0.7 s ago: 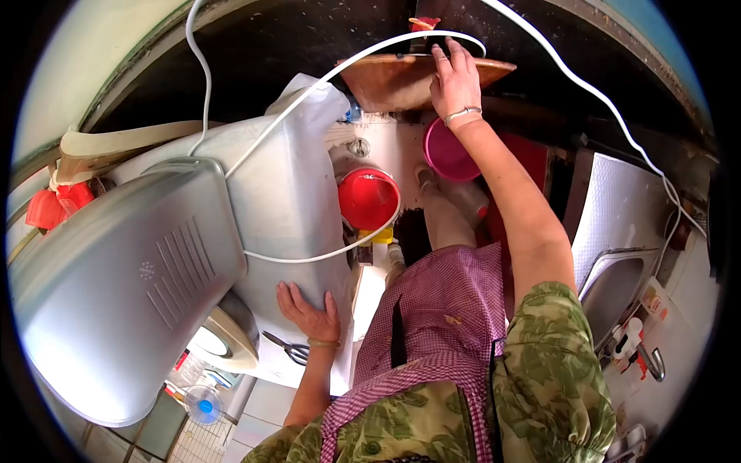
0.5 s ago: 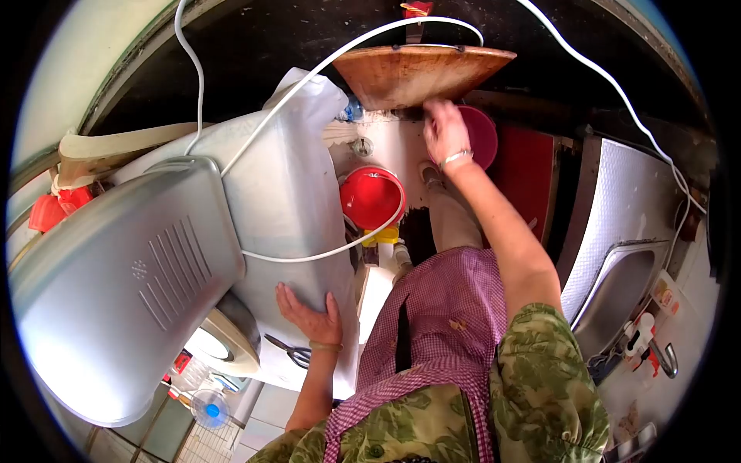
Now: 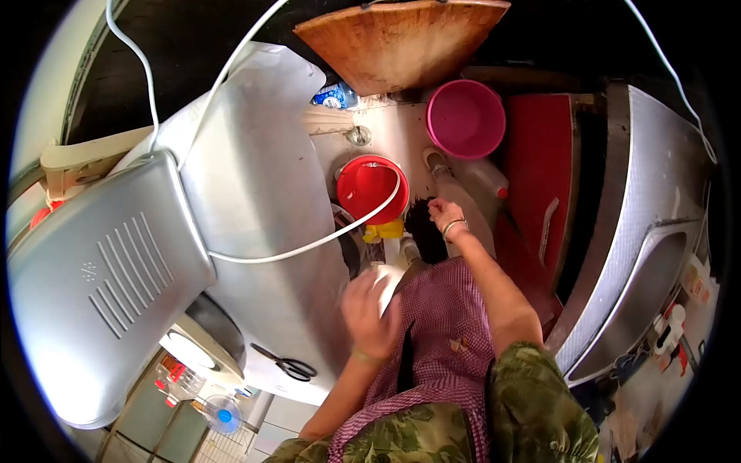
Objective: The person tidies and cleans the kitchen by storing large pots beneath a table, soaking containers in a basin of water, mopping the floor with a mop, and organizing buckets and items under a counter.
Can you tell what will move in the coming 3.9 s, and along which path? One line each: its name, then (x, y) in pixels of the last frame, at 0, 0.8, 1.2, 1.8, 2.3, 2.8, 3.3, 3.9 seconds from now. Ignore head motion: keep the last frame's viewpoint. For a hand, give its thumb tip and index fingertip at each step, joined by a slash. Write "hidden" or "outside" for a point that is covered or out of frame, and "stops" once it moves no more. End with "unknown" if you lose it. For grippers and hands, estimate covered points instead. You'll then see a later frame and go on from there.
blue-labeled plastic bottle: (335, 97) (335, 97) (335, 97) (337, 94) (335, 94) (332, 93) (339, 78) (340, 78)
left hand: (397, 298)/(385, 279) (370, 115)/(351, 115) (353, 100)/(333, 94) (354, 100)/(342, 78) (350, 93)/(345, 81) (347, 91)/(336, 79) (344, 79)/(321, 74) (347, 87)/(322, 85)
right hand: (430, 207)/(430, 204) (427, 203)/(423, 199) (421, 206)/(417, 202) (417, 199)/(414, 195) (416, 197)/(411, 192) (417, 202)/(414, 197) (411, 200)/(407, 196) (412, 205)/(408, 201)

